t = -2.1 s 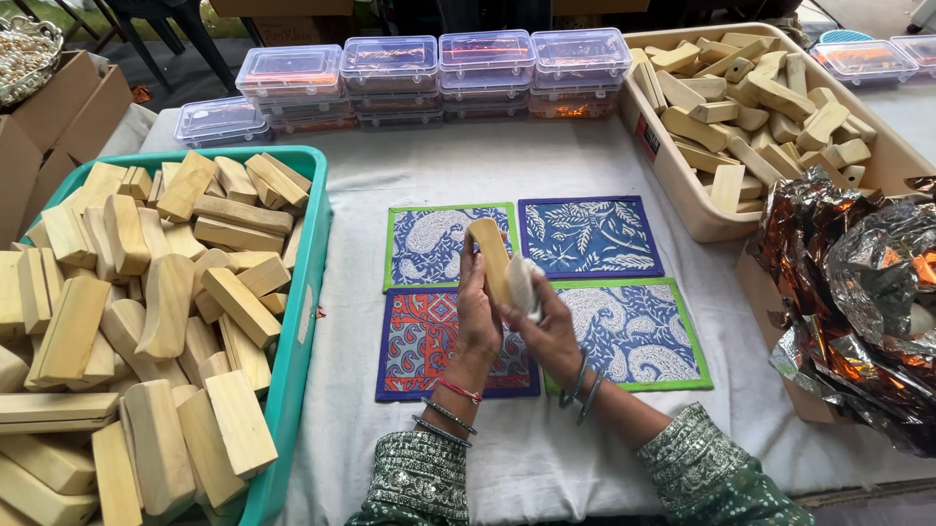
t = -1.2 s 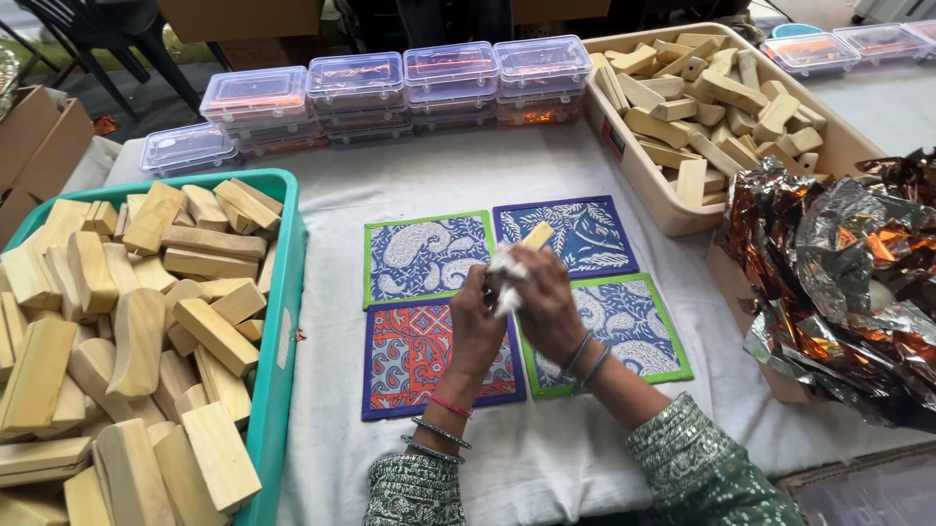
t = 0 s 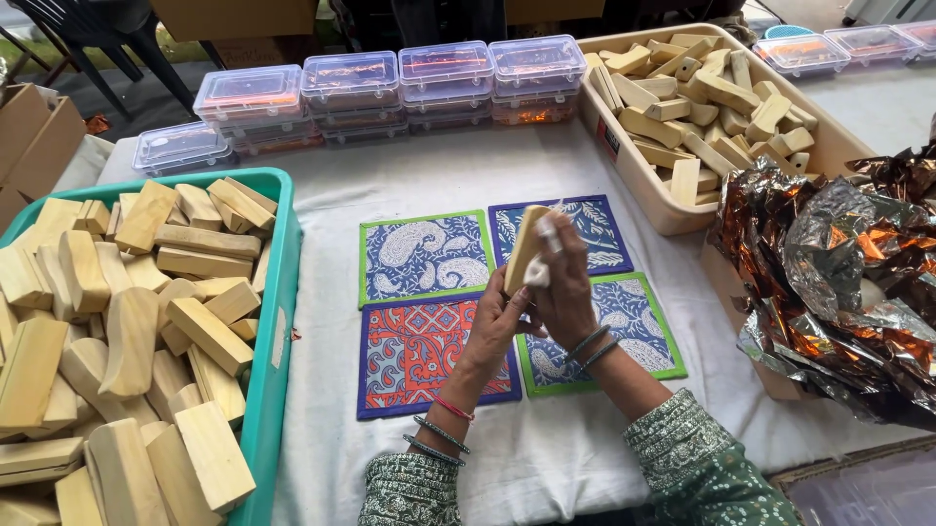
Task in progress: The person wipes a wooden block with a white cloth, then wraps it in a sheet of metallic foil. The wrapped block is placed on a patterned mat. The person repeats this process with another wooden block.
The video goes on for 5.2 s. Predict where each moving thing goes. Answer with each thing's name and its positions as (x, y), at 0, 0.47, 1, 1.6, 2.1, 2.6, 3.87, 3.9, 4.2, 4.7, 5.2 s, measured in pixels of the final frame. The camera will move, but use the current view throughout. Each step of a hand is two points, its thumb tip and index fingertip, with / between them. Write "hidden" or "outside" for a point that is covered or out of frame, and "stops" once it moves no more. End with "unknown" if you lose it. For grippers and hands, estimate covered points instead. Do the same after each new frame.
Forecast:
pale wooden block: (524, 253) (525, 259) (521, 275) (478, 272) (520, 293) (487, 265) (518, 292) (534, 278) (518, 292) (521, 292) (530, 289)
white cloth: (540, 260) (539, 266) (546, 257) (466, 335) (556, 241) (483, 313) (543, 277) (530, 288) (537, 272) (545, 266) (555, 267)
left hand: (525, 287)/(527, 263) (522, 291)/(531, 280) (502, 280)/(528, 297) (454, 271)/(484, 270) (489, 271)/(526, 278) (438, 269)/(491, 259) (526, 299)/(518, 289) (524, 298)/(517, 293) (531, 301)/(522, 275) (531, 302)/(523, 275) (541, 303)/(534, 274)
right hand: (530, 268)/(541, 228) (536, 266)/(531, 238) (517, 273)/(522, 245) (478, 351)/(453, 313) (543, 250)/(535, 229) (483, 323)/(467, 299) (524, 281)/(524, 263) (514, 294)/(512, 270) (525, 276)/(519, 259) (534, 263)/(528, 255) (542, 270)/(541, 259)

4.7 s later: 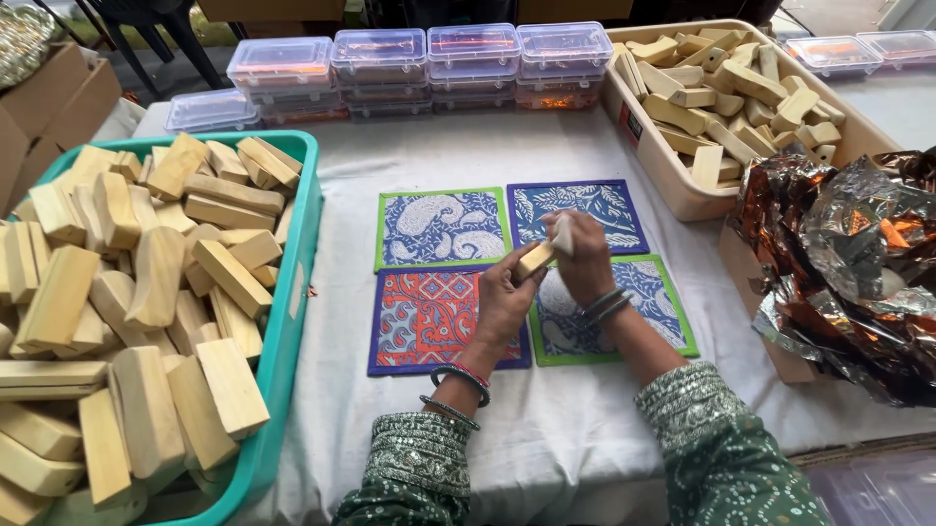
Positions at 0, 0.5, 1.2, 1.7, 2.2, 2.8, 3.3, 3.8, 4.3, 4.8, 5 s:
pale wooden block: (537, 259) (545, 257) (555, 256) (549, 261) (558, 271) stops
white cloth: (562, 235) (571, 236) (606, 221) (593, 228) (588, 228) (584, 230) (577, 229) stops
left hand: (545, 269)/(540, 243) (556, 271)/(550, 243) (558, 273)/(561, 260) (560, 265)/(564, 264) stops
right hand: (551, 231)/(545, 224) (558, 238)/(558, 227) (577, 219)/(567, 218) (564, 227)/(558, 227) (567, 219)/(567, 223) (565, 225)/(568, 233) (558, 223)/(562, 233) stops

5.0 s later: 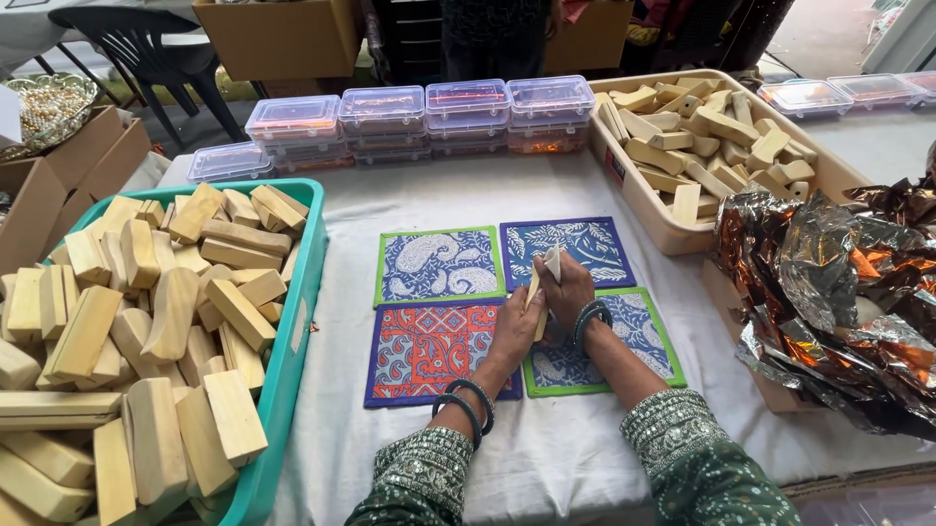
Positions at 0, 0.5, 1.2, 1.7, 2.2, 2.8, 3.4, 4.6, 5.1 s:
pale wooden block: (537, 298) (533, 309) (525, 309) (519, 309) (512, 300) (536, 304) stops
white cloth: (553, 264) (551, 272) (520, 282) (528, 268) (537, 264) (551, 254) (550, 258) stops
left hand: (542, 290)/(546, 295) (539, 303)/(542, 308) (491, 281)/(524, 279) (489, 280)/(530, 302) (477, 280)/(510, 298) (524, 298)/(523, 290) (530, 289)/(526, 280) stops
right hand: (537, 259)/(543, 268) (534, 269)/(542, 280) (515, 286)/(518, 267) (521, 271)/(514, 254) (505, 278)/(508, 255) (533, 274)/(546, 250) (540, 260)/(531, 268) stops

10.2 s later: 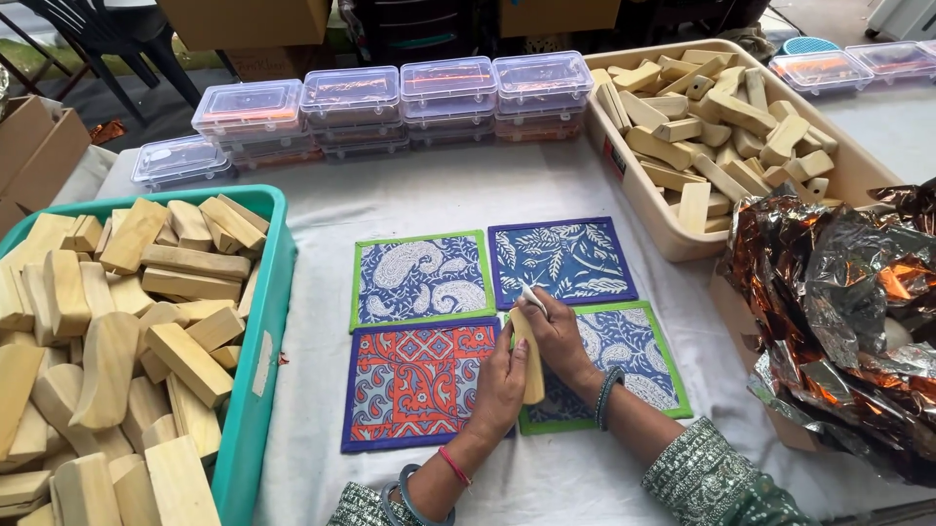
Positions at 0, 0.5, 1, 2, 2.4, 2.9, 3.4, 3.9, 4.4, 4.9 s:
pale wooden block: (526, 355) (527, 353) (518, 345) (509, 338) (519, 312) (499, 333) (464, 299) (515, 331) (478, 296) (514, 327)
white cloth: (532, 298) (533, 298) (549, 297) (517, 277) (529, 277) (495, 285) (478, 339) (529, 271) (466, 351) (535, 282)
left hand: (522, 339)/(517, 319) (522, 335)/(515, 315) (497, 329)/(501, 310) (502, 307)/(517, 322) (514, 305)/(526, 323) (481, 301)/(505, 313) (443, 288)/(466, 291) (501, 299)/(525, 330) (460, 298)/(486, 290) (525, 308)/(532, 325)
right hand: (525, 300)/(521, 310) (524, 299)/(519, 308) (535, 295)/(523, 303) (506, 283)/(503, 287) (511, 276)/(510, 277) (489, 286)/(492, 277) (473, 338)/(467, 300) (522, 271)/(513, 276) (468, 336)/(455, 303) (531, 250)/(512, 259)

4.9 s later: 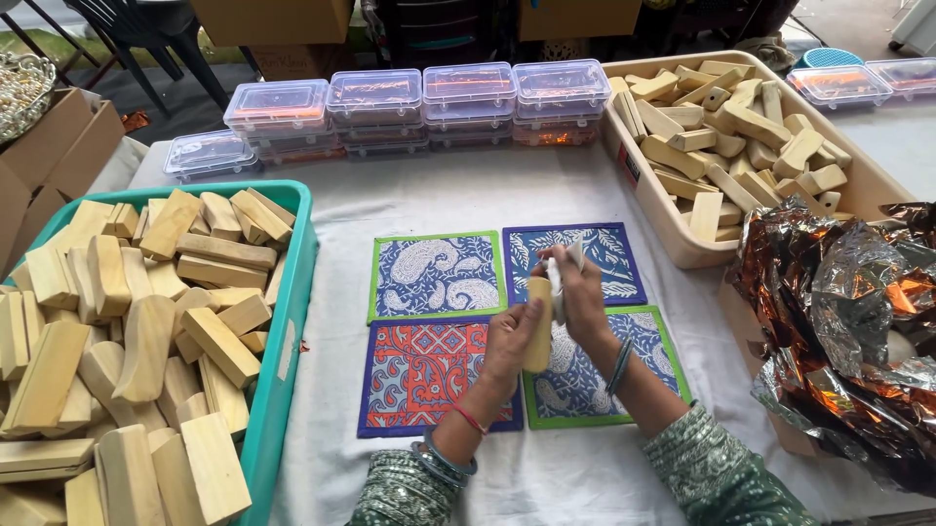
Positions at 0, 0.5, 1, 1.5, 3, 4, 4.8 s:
pale wooden block: (537, 324) (484, 294) (431, 312) (403, 298) hidden (387, 311) (387, 311)
white cloth: (559, 281) (520, 312) (540, 266) (537, 279) (518, 275) (479, 294) (486, 301)
pale wooden block: (145, 348) (145, 348) (145, 348) (145, 348) (392, 321) (509, 276) (505, 268)
left hand: (548, 307)/(554, 323) (479, 288)/(482, 279) (421, 296)/(423, 282) (415, 321)/(386, 287) (379, 325)/(377, 301) (460, 281)/(510, 272) (475, 281)/(499, 259)
right hand: (556, 249)/(536, 257) (507, 321)/(507, 307) (533, 277)/(536, 278) (532, 299)/(545, 256) (533, 294)/(526, 279) (504, 323)/(490, 306) (514, 327)/(490, 315)

